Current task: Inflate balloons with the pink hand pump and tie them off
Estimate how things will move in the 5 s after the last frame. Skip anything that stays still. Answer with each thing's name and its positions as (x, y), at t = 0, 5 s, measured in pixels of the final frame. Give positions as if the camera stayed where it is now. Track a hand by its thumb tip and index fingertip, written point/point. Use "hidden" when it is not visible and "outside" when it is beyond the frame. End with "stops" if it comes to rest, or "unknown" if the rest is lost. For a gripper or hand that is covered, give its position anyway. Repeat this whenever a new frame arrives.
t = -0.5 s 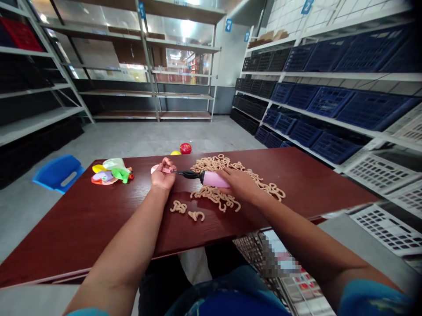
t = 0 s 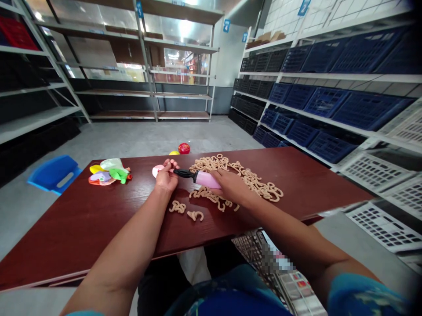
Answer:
pink hand pump: (204, 178) (190, 159)
right hand: (212, 190)/(211, 174) (198, 176)/(203, 166)

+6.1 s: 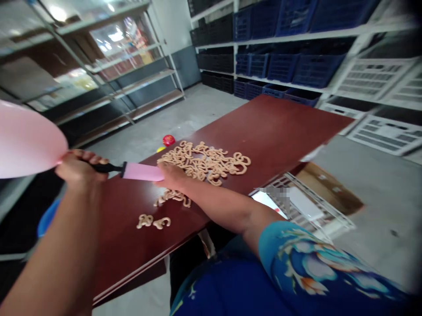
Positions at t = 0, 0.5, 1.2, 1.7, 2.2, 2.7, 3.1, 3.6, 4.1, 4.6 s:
pink balloon: (28, 140) outside outside outside outside outside outside outside outside outside
pink hand pump: (137, 171) (142, 175) (138, 170) (146, 168) (143, 171) (144, 170) (143, 172) stops
left hand: (82, 152)/(80, 156) (2, 158)/outside (26, 160)/(14, 168) (52, 162)/(43, 169) (20, 171)/(7, 175) (73, 163)/(65, 168) (56, 164)/(46, 170) (39, 167)/(28, 173) (41, 169)/(30, 174) (56, 166)/(48, 172)
right hand: (156, 183)/(159, 169) (159, 183)/(158, 171) (157, 176)/(156, 166) (161, 173)/(161, 161) (161, 175)/(158, 164) stops

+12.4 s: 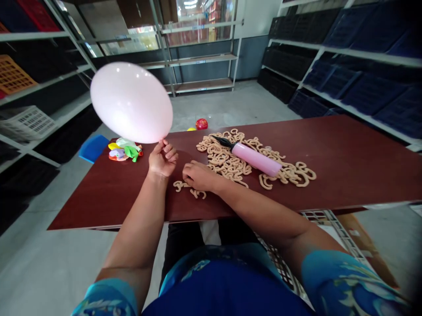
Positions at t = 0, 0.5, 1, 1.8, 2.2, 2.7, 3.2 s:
pink balloon: (131, 103) (156, 116) (205, 119) (203, 117) (196, 118) (192, 121) (194, 118)
tan curly plastic clip: (181, 185) (183, 171) (198, 164) (203, 160) hidden hidden hidden
left hand: (164, 139)/(166, 144) (173, 141)/(173, 145) (192, 148)/(192, 154) (198, 153)/(192, 158) (196, 152)/(195, 155) (196, 154)/(193, 159) unknown
right hand: (186, 176)/(185, 180) (187, 169)/(185, 171) (195, 157)/(191, 158) (199, 152)/(197, 152) (200, 151)/(198, 152) (203, 150)/(201, 150) (205, 143)/(201, 144)

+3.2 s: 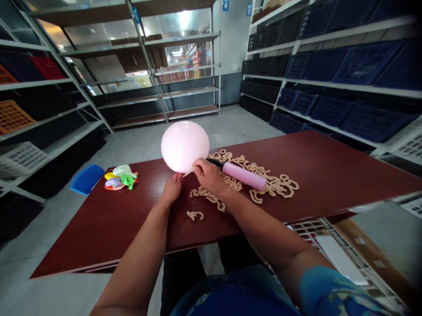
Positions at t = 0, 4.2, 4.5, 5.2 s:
pink balloon: (185, 147) (180, 148) (175, 145) (169, 156)
right hand: (196, 167)/(193, 168) (182, 172)/(185, 173) (188, 169)/(189, 171) (193, 164)/(193, 168)

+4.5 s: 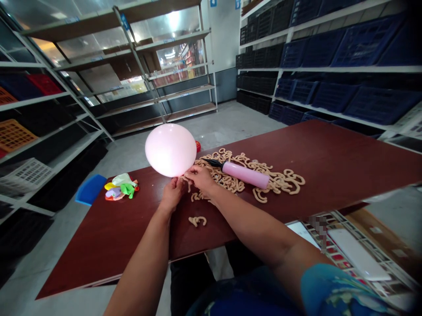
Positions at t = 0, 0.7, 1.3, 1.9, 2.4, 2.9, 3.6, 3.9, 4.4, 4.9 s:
pink balloon: (171, 150) (166, 162) (172, 153) (181, 127) (195, 137) hidden hidden hidden hidden hidden
tan curly plastic clip: hidden (193, 179) (182, 181) (185, 157) hidden hidden hidden hidden hidden hidden
green balloon: (127, 190) (127, 190) (127, 190) (127, 190) (127, 190) (127, 190) (150, 196) (188, 201) (206, 227) (203, 222)
left hand: (185, 178)/(185, 182) (192, 187)/(189, 190) (182, 177)/(184, 176) (184, 153)/(184, 156) (147, 157)/(154, 159) unknown
right hand: (186, 173)/(187, 175) (191, 168)/(192, 171) (184, 175)/(184, 175) (187, 176)/(184, 172) (186, 180)/(182, 175) (183, 184)/(182, 183) (169, 194)/(171, 197) (188, 211)/(190, 213) (207, 218)/(202, 217) (201, 209)/(199, 206)

